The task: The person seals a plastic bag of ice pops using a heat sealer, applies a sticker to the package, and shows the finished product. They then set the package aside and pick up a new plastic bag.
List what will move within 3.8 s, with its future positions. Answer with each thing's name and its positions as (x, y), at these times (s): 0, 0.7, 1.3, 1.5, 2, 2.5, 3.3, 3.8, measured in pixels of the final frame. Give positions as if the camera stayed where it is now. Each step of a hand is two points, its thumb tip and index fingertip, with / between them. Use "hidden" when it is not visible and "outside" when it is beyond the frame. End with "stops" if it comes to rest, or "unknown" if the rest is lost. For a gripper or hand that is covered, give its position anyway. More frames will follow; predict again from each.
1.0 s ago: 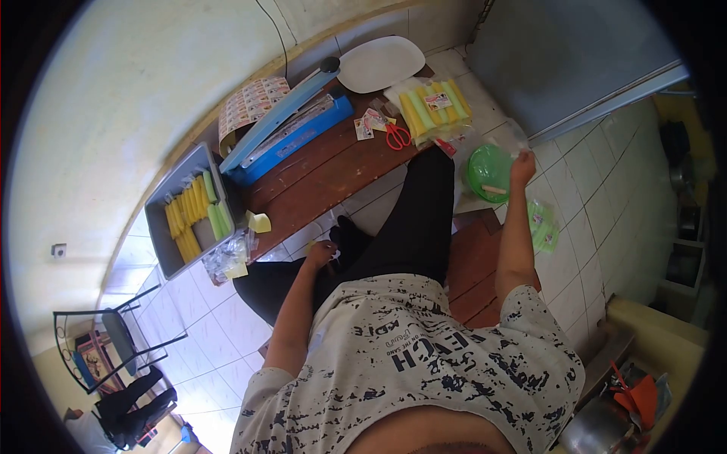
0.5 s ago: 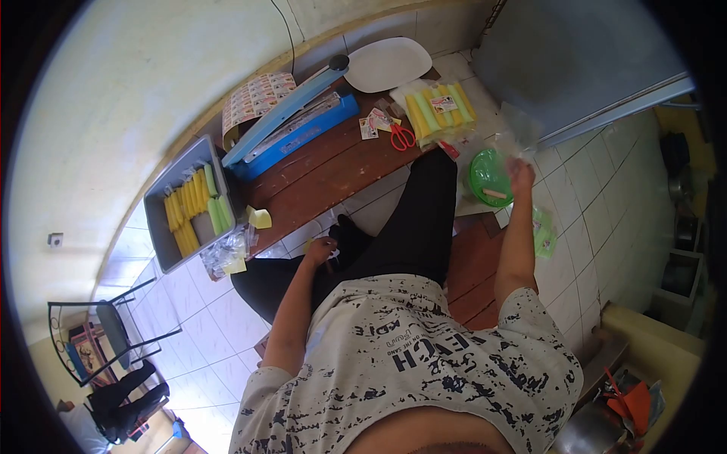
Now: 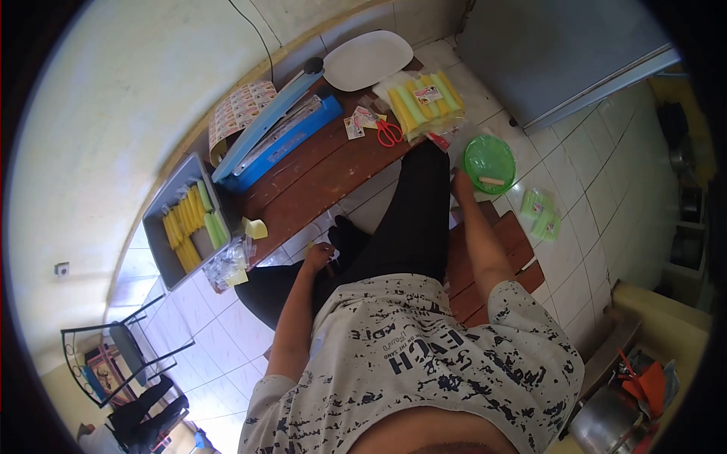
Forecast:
clear empty plastic bag: (477, 151) (485, 153) (492, 151) stops
right hand: (453, 178)/(452, 173) (458, 174)/(462, 162) (461, 112)/(463, 116) (468, 122)/(470, 124) (451, 125)/(451, 122) (449, 100)/(455, 112) (439, 94)/(451, 102) (432, 95)/(450, 93)

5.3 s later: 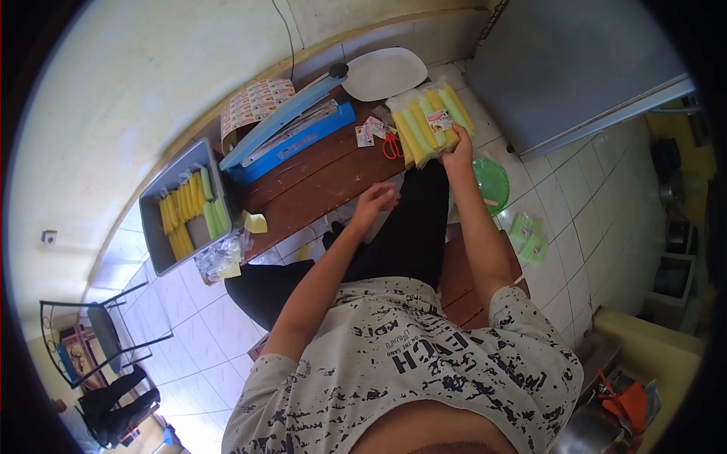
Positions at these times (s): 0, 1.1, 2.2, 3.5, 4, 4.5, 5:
clear empty plastic bag: (491, 173) (491, 173) (491, 171) (515, 154) (489, 165) (481, 151) (544, 121)
stack of bagged yellow and green ice pops: (431, 123) (499, 283) (489, 278) stops
left hand: (393, 195)/(396, 190) (485, 263)/(475, 272) (435, 244)/(441, 227) (436, 242)/(442, 223) unknown
right hand: (454, 125)/(448, 120) (514, 294)/(512, 283) (472, 184)/(488, 170) (518, 170)/(522, 172) (457, 170)/(459, 166) (479, 149)/(479, 147) (565, 150)/(569, 147)

